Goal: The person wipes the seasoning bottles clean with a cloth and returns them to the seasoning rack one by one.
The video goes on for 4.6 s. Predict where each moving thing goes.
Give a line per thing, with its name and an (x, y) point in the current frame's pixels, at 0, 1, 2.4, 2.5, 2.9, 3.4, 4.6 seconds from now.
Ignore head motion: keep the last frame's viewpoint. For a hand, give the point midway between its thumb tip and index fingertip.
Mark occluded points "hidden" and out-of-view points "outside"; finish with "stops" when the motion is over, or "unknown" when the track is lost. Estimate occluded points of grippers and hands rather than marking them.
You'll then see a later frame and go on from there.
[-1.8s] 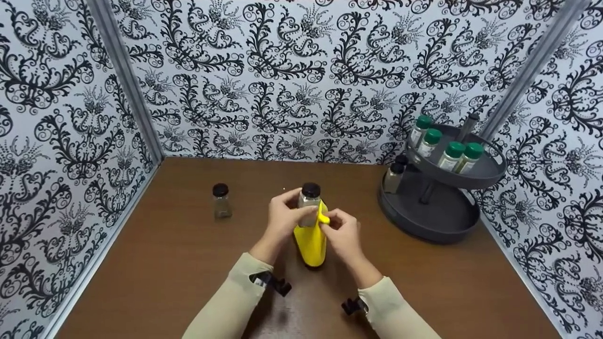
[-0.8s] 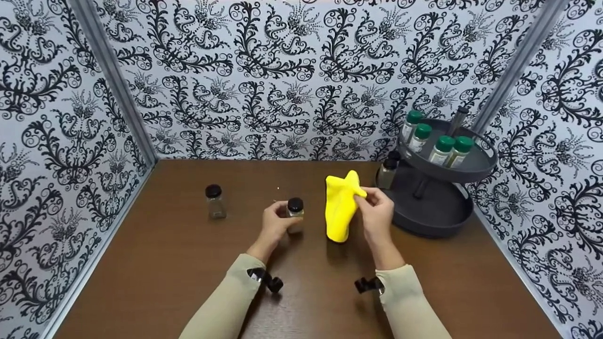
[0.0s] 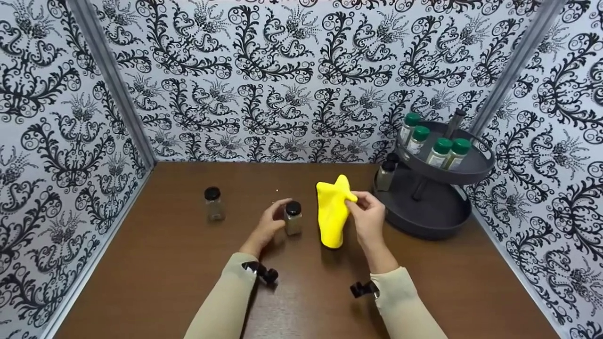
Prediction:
black-capped glass seasoning bottle: (293, 218) (297, 221) (304, 210) (302, 208) (304, 208) (315, 216) (302, 203)
yellow cloth: (333, 210) (329, 212) (317, 223) (316, 225) (317, 235) (327, 210) (307, 232)
left hand: (290, 215) (303, 225) (311, 213) (310, 211) (312, 210) (321, 219) (308, 205)
right hand: (349, 199) (346, 201) (321, 215) (319, 217) (320, 217) (335, 204) (315, 221)

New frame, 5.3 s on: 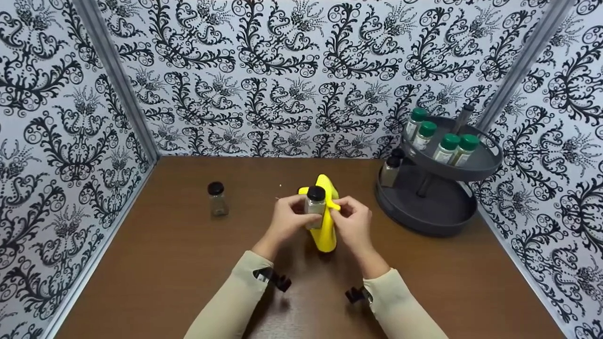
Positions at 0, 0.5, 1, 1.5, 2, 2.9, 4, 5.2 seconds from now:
black-capped glass seasoning bottle: (315, 207) (318, 210) (310, 203) (306, 199) (311, 202) (322, 213) (309, 202) (315, 206)
yellow cloth: (326, 217) (331, 201) (320, 216) (313, 225) (318, 229) (333, 200) (315, 222) (323, 227)
left hand: (322, 210) (325, 212) (317, 207) (313, 201) (318, 204) (330, 215) (317, 205) (323, 207)
right hand: (331, 208) (337, 204) (326, 214) (321, 218) (325, 214) (340, 202) (323, 215) (331, 212)

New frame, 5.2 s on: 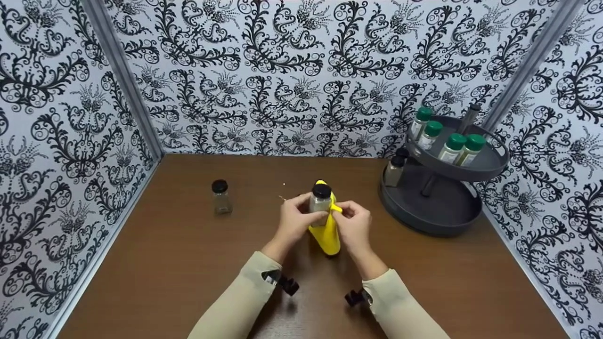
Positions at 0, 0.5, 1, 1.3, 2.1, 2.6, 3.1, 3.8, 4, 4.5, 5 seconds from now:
black-capped glass seasoning bottle: (319, 205) (327, 212) (322, 205) (317, 201) (324, 210) (309, 212) (306, 213) (307, 215) (309, 215) (309, 215) (317, 204)
yellow cloth: (327, 226) (340, 201) (327, 226) (321, 231) (337, 205) (335, 206) (339, 204) (339, 204) (338, 205) (339, 206) (326, 220)
left hand: (327, 206) (335, 215) (329, 207) (325, 202) (332, 214) (316, 216) (311, 217) (307, 212) (310, 219) (315, 218) (322, 205)
right hand: (335, 211) (346, 201) (337, 212) (330, 215) (342, 205) (354, 198) (360, 194) (360, 195) (359, 195) (357, 197) (338, 206)

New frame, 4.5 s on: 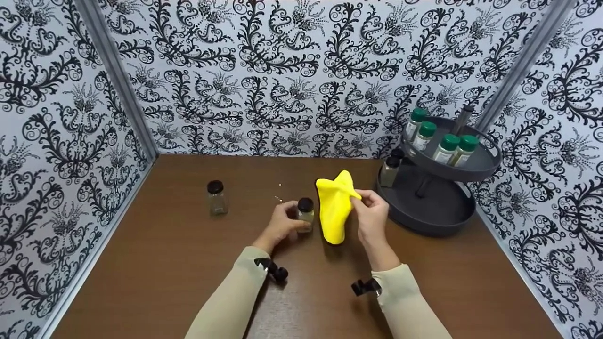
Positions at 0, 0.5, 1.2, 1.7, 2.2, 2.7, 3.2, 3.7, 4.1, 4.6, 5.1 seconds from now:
black-capped glass seasoning bottle: (305, 216) (312, 204) (312, 201) (318, 208) (320, 210) (317, 205) (309, 199) (314, 201) (314, 202) (319, 208) (319, 210)
yellow cloth: (334, 206) (322, 220) (317, 229) (330, 210) (332, 204) (325, 217) (314, 229) (317, 232) (322, 224) (332, 208) (330, 206)
left hand: (311, 218) (318, 205) (318, 202) (325, 209) (327, 211) (324, 207) (316, 198) (320, 200) (321, 202) (327, 209) (326, 210)
right hand: (353, 197) (334, 206) (328, 213) (338, 204) (340, 201) (332, 207) (322, 215) (325, 214) (327, 210) (339, 201) (336, 202)

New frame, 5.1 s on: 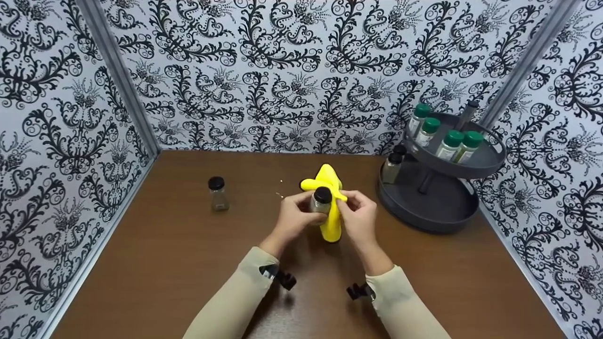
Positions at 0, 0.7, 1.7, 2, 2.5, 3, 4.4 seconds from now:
black-capped glass seasoning bottle: (320, 206) (314, 200) (321, 206) (322, 207) (319, 205) (314, 200) (303, 210)
yellow cloth: (332, 202) (320, 227) (332, 211) (335, 200) (331, 203) (322, 222) (340, 202)
left hand: (328, 206) (322, 200) (328, 207) (330, 208) (327, 205) (321, 200) (307, 213)
right hand: (338, 199) (327, 210) (339, 201) (343, 197) (335, 201) (327, 208) (359, 191)

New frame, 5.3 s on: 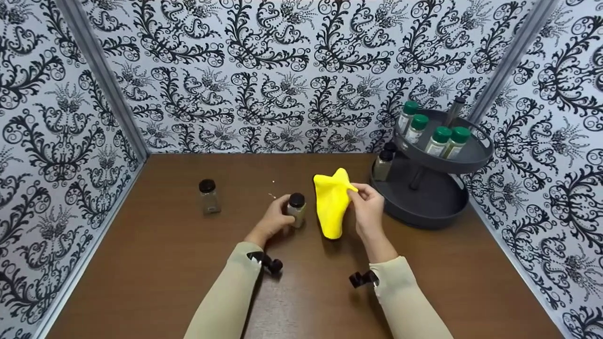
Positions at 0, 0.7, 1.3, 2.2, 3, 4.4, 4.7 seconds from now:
black-capped glass seasoning bottle: (296, 210) (299, 208) (302, 196) (313, 206) (311, 205) (315, 207) (316, 210)
yellow cloth: (332, 202) (328, 205) (318, 217) (326, 202) (322, 215) (328, 202) (329, 201)
left hand: (299, 214) (305, 211) (310, 197) (321, 207) (319, 206) (323, 209) (324, 211)
right hand: (350, 191) (344, 193) (322, 206) (333, 196) (327, 201) (337, 193) (337, 192)

